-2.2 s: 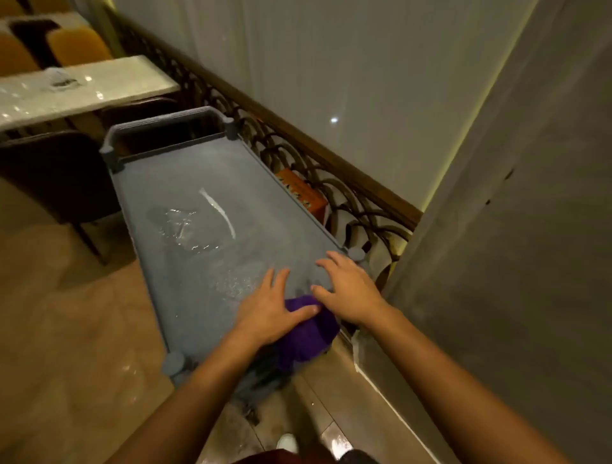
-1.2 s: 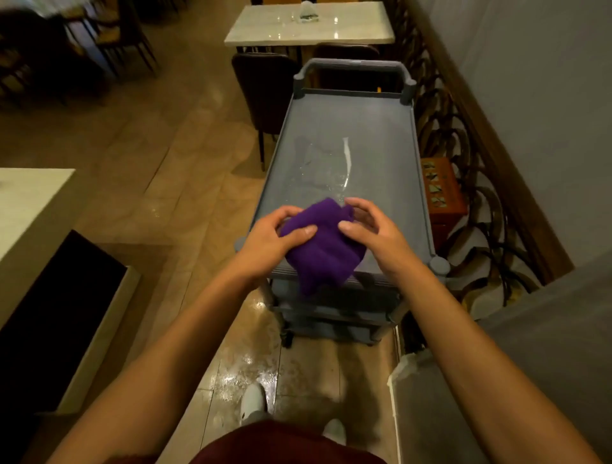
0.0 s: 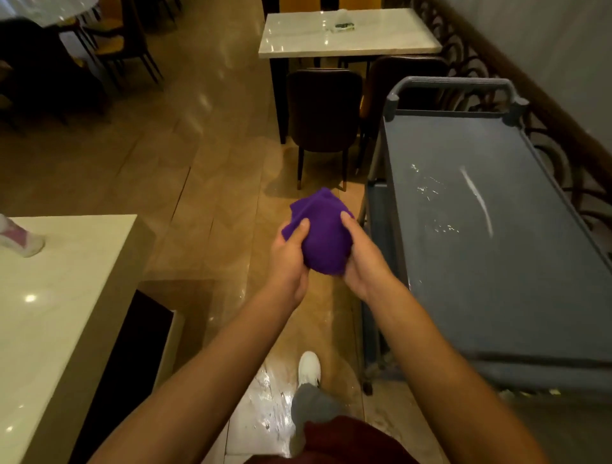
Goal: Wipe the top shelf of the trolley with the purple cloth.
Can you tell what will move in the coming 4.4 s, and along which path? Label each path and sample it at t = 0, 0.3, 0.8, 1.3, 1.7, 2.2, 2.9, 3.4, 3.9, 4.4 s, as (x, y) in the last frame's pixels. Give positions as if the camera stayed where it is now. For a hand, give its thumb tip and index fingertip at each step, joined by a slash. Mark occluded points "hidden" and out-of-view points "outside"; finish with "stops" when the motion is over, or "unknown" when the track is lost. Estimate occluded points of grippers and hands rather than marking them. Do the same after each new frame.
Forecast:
purple cloth: (322, 232) (315, 160) (372, 124) (441, 147) (468, 186) (501, 256) (486, 197) (493, 201) (479, 156) (434, 129)
left hand: (312, 222)/(309, 216) (287, 150)/(288, 159) (379, 105)/(378, 108) (459, 140)/(459, 146) (485, 174)/(489, 174) (432, 155)/(449, 145) (420, 152)/(436, 141) (403, 145)/(423, 136) (396, 137)/(408, 126) (391, 139)/(396, 129)
right hand: (336, 217)/(328, 225) (315, 146)/(322, 145) (376, 110)/(392, 113) (426, 142)/(473, 138) (454, 182)/(492, 180) (487, 245)/(526, 259) (468, 193)/(495, 194) (481, 196)/(507, 201) (473, 161)/(494, 155) (435, 137)/(445, 122)

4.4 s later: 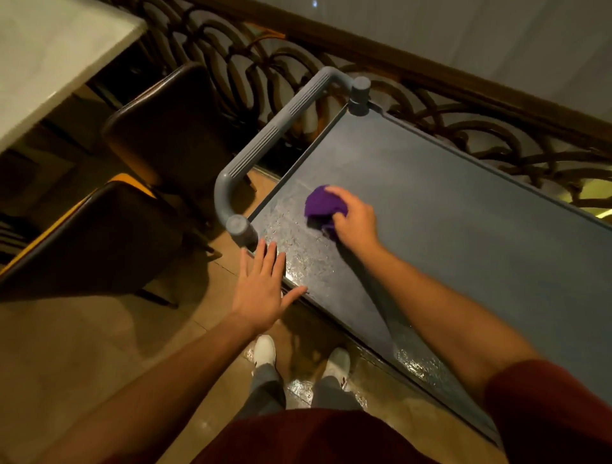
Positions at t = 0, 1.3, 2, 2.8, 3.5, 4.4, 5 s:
purple cloth: (325, 208) (330, 263) (387, 284) (425, 317) (528, 405) (577, 371) (480, 286)
left hand: (305, 286)/(282, 249) (295, 312)/(281, 249) (346, 292)/(323, 254) (358, 296)/(323, 254) (441, 387)/(413, 301) (450, 368)/(407, 289) (396, 349)/(357, 278)
right hand: (337, 216)/(329, 188) (311, 272)/(313, 249) (368, 291)/(367, 264) (417, 334)/(421, 301) (523, 428)/(537, 393) (542, 369)/(567, 341) (459, 288)/(481, 260)

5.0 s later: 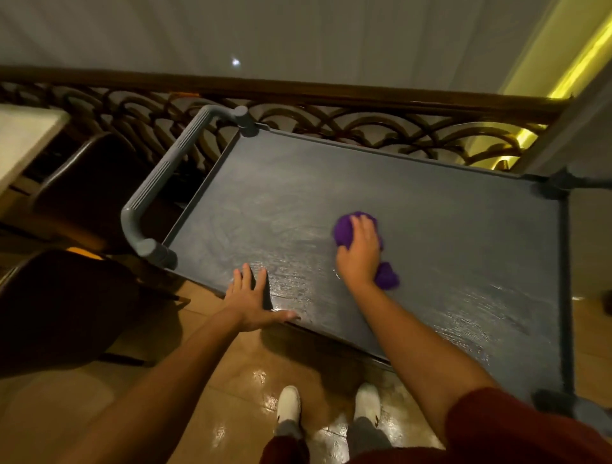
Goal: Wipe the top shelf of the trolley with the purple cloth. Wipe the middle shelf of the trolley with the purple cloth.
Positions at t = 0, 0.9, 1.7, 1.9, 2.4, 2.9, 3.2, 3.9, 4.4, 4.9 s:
purple cloth: (361, 242) (283, 358) outside (381, 441) (379, 351) (359, 350) (351, 351) (366, 320) (404, 321) (402, 306)
left hand: (294, 313)/(263, 267) (289, 317)/(316, 336) (373, 458)/(364, 399) (390, 436)/(390, 413) (384, 344)/(383, 327) (358, 342)/(353, 333) (350, 343)/(348, 339) (325, 319)/(318, 294) (309, 313)/(294, 278) (302, 311)/(289, 277)
right hand: (344, 249)/(355, 221) (294, 367)/(280, 328) (387, 455)/(394, 426) (402, 422)/(410, 407) (396, 337)/(399, 335) (360, 347)/(390, 333) (338, 362)/(364, 337) (362, 323)/(377, 307) (403, 323)/(417, 315) (396, 309)/(406, 298)

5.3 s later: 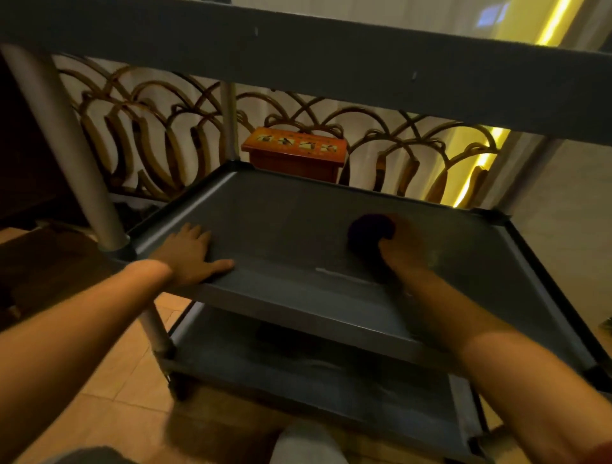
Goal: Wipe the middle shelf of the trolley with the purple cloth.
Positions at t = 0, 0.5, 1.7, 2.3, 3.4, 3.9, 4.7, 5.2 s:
purple cloth: (372, 239) (263, 234) (340, 249) (445, 275) (522, 346) (490, 336) (232, 261) (201, 316)
left hand: (234, 261)/(210, 232) (203, 253)/(188, 231) (236, 245)/(217, 240) (276, 268)/(252, 253) (322, 280)/(312, 273) (246, 268)/(230, 253) (206, 216)/(208, 220) (192, 297)/(195, 294)
right hand: (384, 233)/(386, 221) (257, 245)/(250, 233) (333, 251)/(329, 244) (448, 285)/(452, 276) (506, 325)/(533, 338) (478, 334)/(479, 306) (225, 259)/(221, 235) (185, 330)/(199, 273)

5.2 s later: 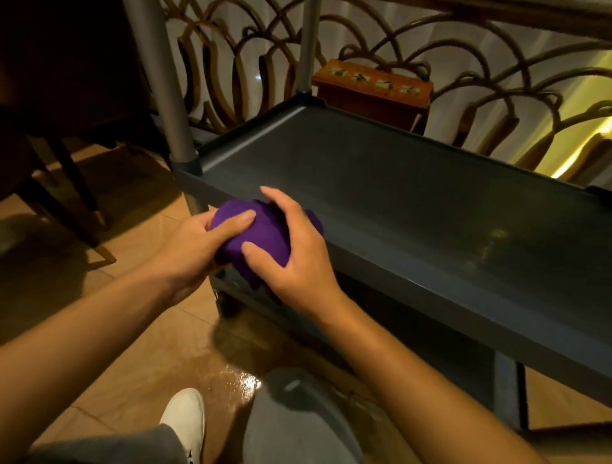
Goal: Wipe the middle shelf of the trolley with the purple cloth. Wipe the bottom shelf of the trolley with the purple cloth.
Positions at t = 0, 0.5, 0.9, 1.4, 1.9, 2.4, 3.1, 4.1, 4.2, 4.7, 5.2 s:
purple cloth: (260, 237) (299, 313) (338, 331) (343, 354) (351, 344) (468, 383) (333, 275) (281, 266) (257, 259) (358, 315) (324, 304)
left hand: (254, 216)/(256, 216) (303, 295)/(301, 284) (343, 312)/(343, 313) (345, 344)/(350, 337) (341, 330)/(349, 326) (300, 301)/(299, 274) (273, 291)/(268, 262) (254, 303)/(248, 268) (253, 304)/(248, 268) (256, 302)/(247, 269) (283, 328)/(265, 291)
right hand: (245, 246)/(264, 192) (302, 302)/(315, 286) (347, 310)/(355, 307) (350, 337)/(365, 329) (342, 339)/(360, 316) (448, 380)/(489, 376) (342, 281)/(344, 263) (276, 261)/(283, 244) (258, 269)/(258, 249) (356, 322)/(371, 304) (336, 321)/(332, 299)

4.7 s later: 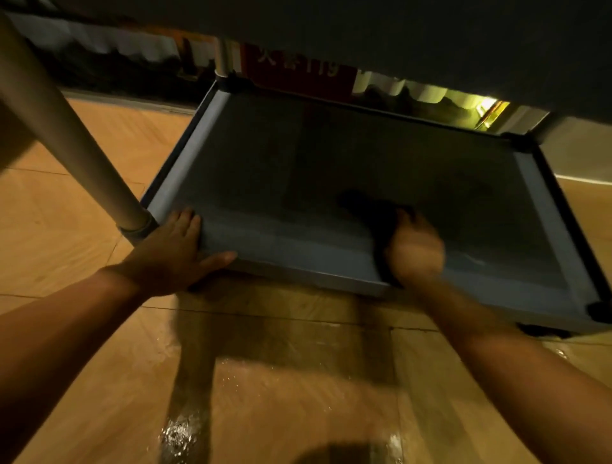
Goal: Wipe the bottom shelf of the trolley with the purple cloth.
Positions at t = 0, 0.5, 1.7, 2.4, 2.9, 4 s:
purple cloth: (385, 230) (338, 227) (547, 265) hidden hidden hidden
left hand: (235, 254)/(199, 210) (295, 279)/(241, 235) (397, 274)/(374, 232) unknown
right hand: (388, 240)/(399, 211) (363, 246)/(347, 217) (568, 273)/(565, 244) unknown

